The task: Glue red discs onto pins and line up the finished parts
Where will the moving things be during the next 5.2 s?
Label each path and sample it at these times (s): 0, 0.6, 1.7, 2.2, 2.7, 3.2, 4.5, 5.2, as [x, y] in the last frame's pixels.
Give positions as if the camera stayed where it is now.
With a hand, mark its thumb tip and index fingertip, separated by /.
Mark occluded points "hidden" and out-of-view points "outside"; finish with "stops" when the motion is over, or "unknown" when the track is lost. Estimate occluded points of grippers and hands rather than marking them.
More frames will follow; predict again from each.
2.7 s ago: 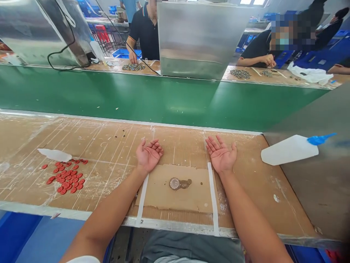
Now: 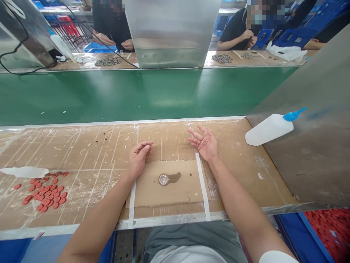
left hand: [149, 146]/[152, 143] [180, 162]/[183, 157] [184, 156]/[174, 153] [182, 159]/[182, 154] [179, 157]/[184, 157] [185, 162]/[180, 160] [183, 162]/[179, 162] [181, 161]/[190, 159]
right hand: [207, 130]/[198, 125] [224, 136]/[180, 142] [221, 134]/[181, 138] [220, 135]/[180, 141] [227, 134]/[179, 141] [227, 137]/[177, 142] [226, 138]/[176, 142] [224, 137]/[177, 143]

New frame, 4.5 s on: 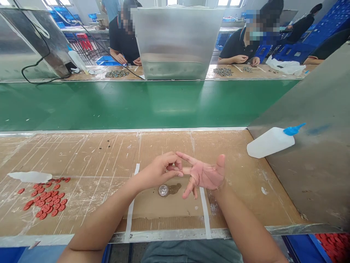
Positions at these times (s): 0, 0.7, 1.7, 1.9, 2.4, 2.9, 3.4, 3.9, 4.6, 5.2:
left hand: [182, 174]/[178, 173] [180, 173]/[189, 171] [175, 178]/[193, 176] [175, 179]/[191, 177] [177, 182]/[190, 180] [176, 179]/[191, 181] [177, 180]/[192, 180] [180, 173]/[186, 171] [175, 175]/[177, 170] [181, 177]/[180, 178]
right hand: [225, 152]/[176, 153] [224, 150]/[178, 153] [216, 150]/[176, 156] [213, 150]/[176, 156] [206, 151]/[174, 157] [211, 151]/[174, 157] [208, 150]/[174, 157] [204, 146]/[174, 154] [204, 145]/[168, 161] [204, 147]/[169, 166]

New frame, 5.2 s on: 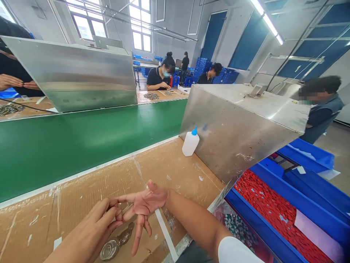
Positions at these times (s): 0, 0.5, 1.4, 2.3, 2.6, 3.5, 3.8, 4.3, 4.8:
left hand: [118, 219]/[120, 220] [115, 221]/[115, 229] [115, 218]/[121, 216] [113, 225]/[114, 229] [113, 226]/[113, 232] [104, 221]/[107, 223] [88, 240]/[90, 239] unknown
right hand: [136, 172]/[106, 212] [136, 178]/[110, 201] [157, 170]/[113, 194] [157, 179]/[109, 207] [158, 179]/[109, 207] [158, 171]/[115, 191] [159, 167]/[116, 186] [158, 169]/[114, 186] [143, 216]/[93, 229]

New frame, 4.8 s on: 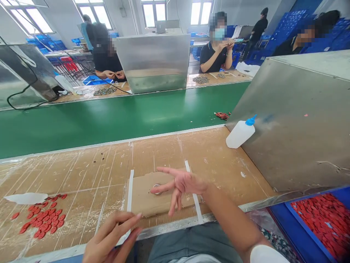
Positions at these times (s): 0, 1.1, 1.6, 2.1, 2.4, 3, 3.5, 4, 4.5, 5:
bunch of small red and metal pins: [221, 116] [221, 116] [221, 116] [221, 116] [221, 116] [190, 117] [182, 116] [167, 122] [161, 133] [159, 144]
right hand: [191, 173]/[155, 169] [279, 247]/[218, 234] unknown

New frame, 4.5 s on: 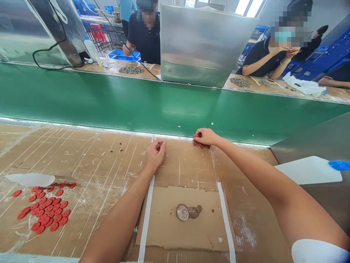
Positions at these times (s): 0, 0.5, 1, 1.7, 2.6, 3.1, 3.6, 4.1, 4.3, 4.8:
bunch of small red and metal pins: [200, 142] [198, 157] [197, 158] [197, 162] [198, 160] [199, 159] [200, 159] stops
left hand: [165, 143]/[165, 146] [165, 144]/[165, 146] [165, 144]/[166, 146] [165, 144]/[165, 146] [165, 144]/[166, 146] [166, 144]/[166, 146] [170, 146]/[170, 144] [193, 142]/[203, 138] [190, 144]/[198, 145] [195, 159]/[200, 151]
right hand: [195, 139]/[197, 139] [201, 138]/[199, 133] [198, 145]/[196, 142] [188, 147]/[187, 141] [203, 149]/[198, 132] [204, 144]/[199, 136] [210, 147]/[210, 141] [227, 156]/[224, 151] [219, 157]/[208, 151] [226, 156]/[221, 149]

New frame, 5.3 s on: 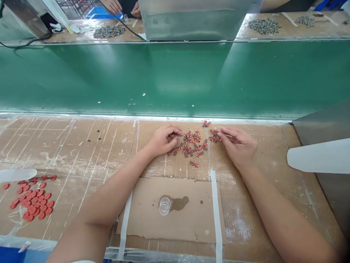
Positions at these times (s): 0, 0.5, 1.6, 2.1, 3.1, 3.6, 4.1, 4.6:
small red and metal pin: hidden hidden [226, 138] [245, 164] [259, 171] [264, 173] [266, 172] [263, 173]
left hand: [176, 138]/[181, 136] [192, 131]/[192, 129] [229, 140]/[225, 136] [248, 166]/[246, 161] [273, 180]/[255, 166] [276, 181]/[260, 167] [280, 182]/[269, 170] [267, 175]/[270, 171]
right hand: [220, 135]/[222, 130] [234, 141]/[239, 134] [256, 164]/[255, 156] [259, 172]/[255, 162] [269, 175]/[257, 165] [272, 181]/[264, 169] [273, 181]/[266, 169] [274, 181]/[266, 165]

